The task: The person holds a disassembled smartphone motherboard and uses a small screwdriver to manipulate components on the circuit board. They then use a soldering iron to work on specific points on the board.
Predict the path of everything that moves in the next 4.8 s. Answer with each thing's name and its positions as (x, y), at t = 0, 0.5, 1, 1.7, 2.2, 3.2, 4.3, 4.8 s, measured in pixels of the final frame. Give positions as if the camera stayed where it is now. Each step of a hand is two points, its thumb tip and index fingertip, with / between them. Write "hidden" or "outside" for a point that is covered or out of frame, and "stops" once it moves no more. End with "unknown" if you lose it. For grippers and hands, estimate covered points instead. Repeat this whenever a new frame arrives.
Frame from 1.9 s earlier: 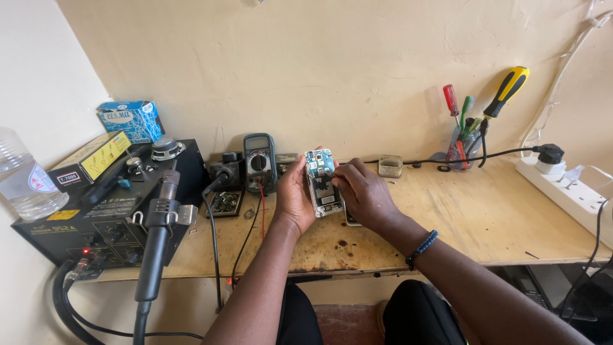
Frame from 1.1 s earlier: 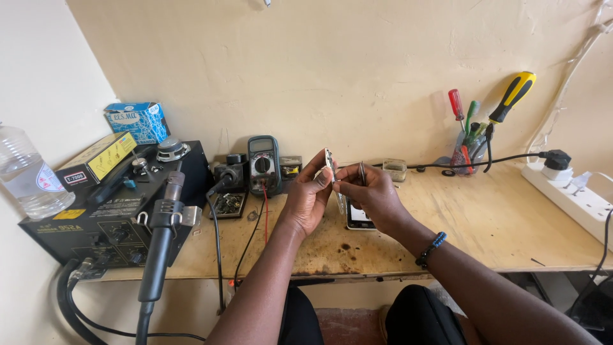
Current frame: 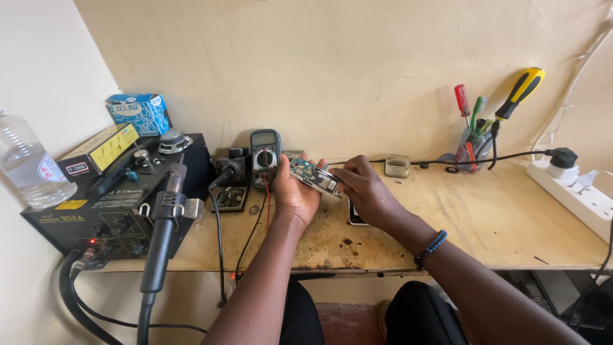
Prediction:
opened smartphone with exposed motherboard: (314, 175) (321, 174) (323, 174) (323, 174) (324, 173) (329, 188) (343, 168) (343, 169)
metal tweezers: (349, 181) (331, 185) (346, 191) (346, 192) (347, 192) hidden hidden hidden
left hand: (278, 154)/(302, 155) (301, 162)/(309, 150) (302, 163)/(310, 150) (303, 164)/(311, 149) (305, 163)/(314, 149) (313, 161)/(319, 159) (341, 157)/(337, 155) (335, 158)/(334, 161)
right hand: (337, 184)/(331, 170) (337, 183)/(335, 183) (338, 186)/(337, 186) (336, 187)/(336, 187) (338, 188)/(333, 186) (382, 178)/(384, 180) (357, 170)/(357, 161) (356, 172)/(356, 163)

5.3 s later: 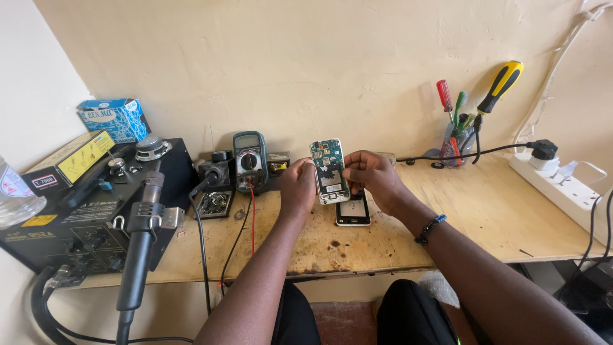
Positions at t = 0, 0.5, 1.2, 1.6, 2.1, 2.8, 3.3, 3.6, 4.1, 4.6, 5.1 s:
opened smartphone with exposed motherboard: (330, 172) (331, 172) (336, 176) (339, 180) (339, 179) (323, 168) (317, 177) (330, 187) (331, 191) (318, 186) (318, 187)
small dark green screwdriver: (463, 122) (463, 122) (463, 122) (463, 122) (463, 122) (463, 122) (463, 122) (463, 122) (472, 119) (398, 134) (393, 151)
left hand: (310, 169)/(315, 165) (317, 165)/(320, 162) (325, 166)/(328, 164) (331, 168)/(335, 166) (330, 168)/(332, 166) (311, 161)/(317, 159) (323, 164)/(319, 163) (340, 173)/(338, 165) (340, 178)/(340, 169) (324, 173)/(325, 152) (323, 173)/(324, 153)
right hand: (344, 173)/(343, 163) (344, 173)/(343, 164) (352, 152)/(347, 160) (354, 156)/(350, 162) (361, 150)/(351, 159) (373, 137)/(368, 143) (424, 139)/(423, 138) (468, 127)/(477, 122) (463, 114)/(461, 109) (400, 105)/(410, 106) (383, 158)/(394, 163)

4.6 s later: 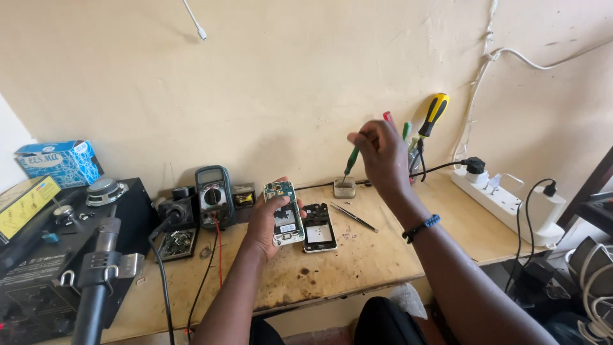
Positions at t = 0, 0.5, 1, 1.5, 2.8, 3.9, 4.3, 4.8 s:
small dark green screwdriver: (352, 159) (351, 174) (330, 171) (305, 186) (285, 178) (286, 175) stops
left hand: (289, 200)/(288, 180) (288, 200)/(287, 181) (290, 205)/(292, 180) (291, 204)/(286, 179) (292, 215)/(277, 174) stops
right hand: (352, 134)/(360, 134) (343, 181)/(353, 185) (321, 171)/(339, 146) (298, 191)/(313, 168) (278, 174)/(279, 171) (286, 186)/(279, 159) (291, 174)/(283, 170) (294, 180)/(286, 170)

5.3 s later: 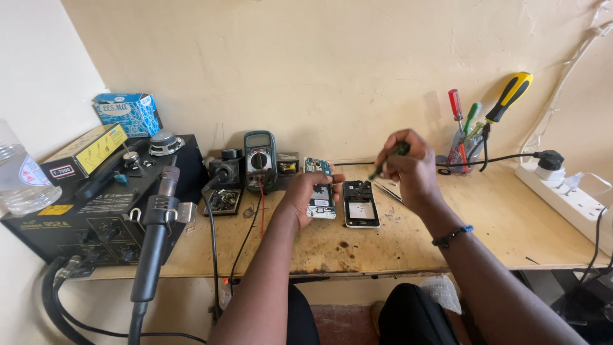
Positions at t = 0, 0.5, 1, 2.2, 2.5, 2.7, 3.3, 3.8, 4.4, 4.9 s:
opened smartphone with exposed motherboard: (320, 189) (326, 200) (323, 200) (323, 190) stops
small dark green screwdriver: (385, 164) (378, 181) (380, 182) (373, 164) stops
left hand: (331, 183)/(335, 168) (345, 191)/(355, 196) (343, 189)/(352, 197) (312, 152)/(340, 160) (313, 151)/(342, 159) (315, 152)/(343, 160) (313, 154)/(341, 162) stops
right hand: (388, 167)/(387, 150) (381, 178)/(379, 161) (384, 179)/(382, 160) (377, 165)/(383, 162) (376, 166)/(383, 164) (375, 168)/(382, 165) (372, 169)/(376, 166) (376, 173)/(369, 150) (377, 164)/(372, 156) (370, 164)/(377, 155)

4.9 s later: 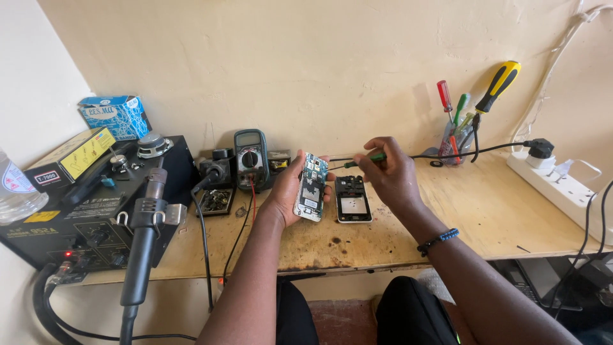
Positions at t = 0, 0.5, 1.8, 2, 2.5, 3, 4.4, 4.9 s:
opened smartphone with exposed motherboard: (311, 187) (312, 187) (317, 200) (316, 199) (316, 181) (316, 179) stops
small dark green screwdriver: (358, 162) (360, 161) (371, 181) (371, 180) (369, 159) (372, 155) (370, 168) (371, 168)
left hand: (302, 150)/(329, 160) (301, 151)/(329, 160) (321, 164)/(344, 195) (318, 163)/(341, 191) (295, 149)/(328, 158) (290, 145)/(327, 153) (282, 144)/(320, 150) (285, 144)/(321, 150)
right hand: (359, 159)/(367, 149) (363, 164)/(367, 153) (372, 173)/(373, 158) (374, 171)/(375, 157) (371, 157)/(380, 154) (379, 153)/(387, 150) (367, 165)/(375, 161) (367, 164)/(374, 163)

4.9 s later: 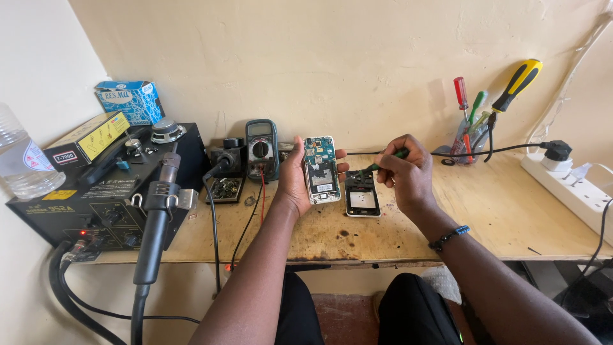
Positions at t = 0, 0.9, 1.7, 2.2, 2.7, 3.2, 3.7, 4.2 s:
small dark green screwdriver: (382, 163) (384, 154) (377, 160) (376, 159) (388, 149) (429, 150) (422, 184) (429, 170)
left hand: (297, 135)/(333, 143) (307, 134)/(340, 148) (308, 135)/(341, 149) (308, 135)/(342, 150) (307, 136)/(340, 150) (302, 136)/(335, 149) (293, 140)/(333, 149) (309, 145)/(334, 158)
right hand: (379, 159)/(386, 157) (387, 145)/(396, 146) (383, 148)/(392, 149) (382, 148)/(390, 149) (395, 142)/(406, 141) (435, 147)/(444, 144) (419, 177)/(421, 170) (371, 156)/(370, 151)

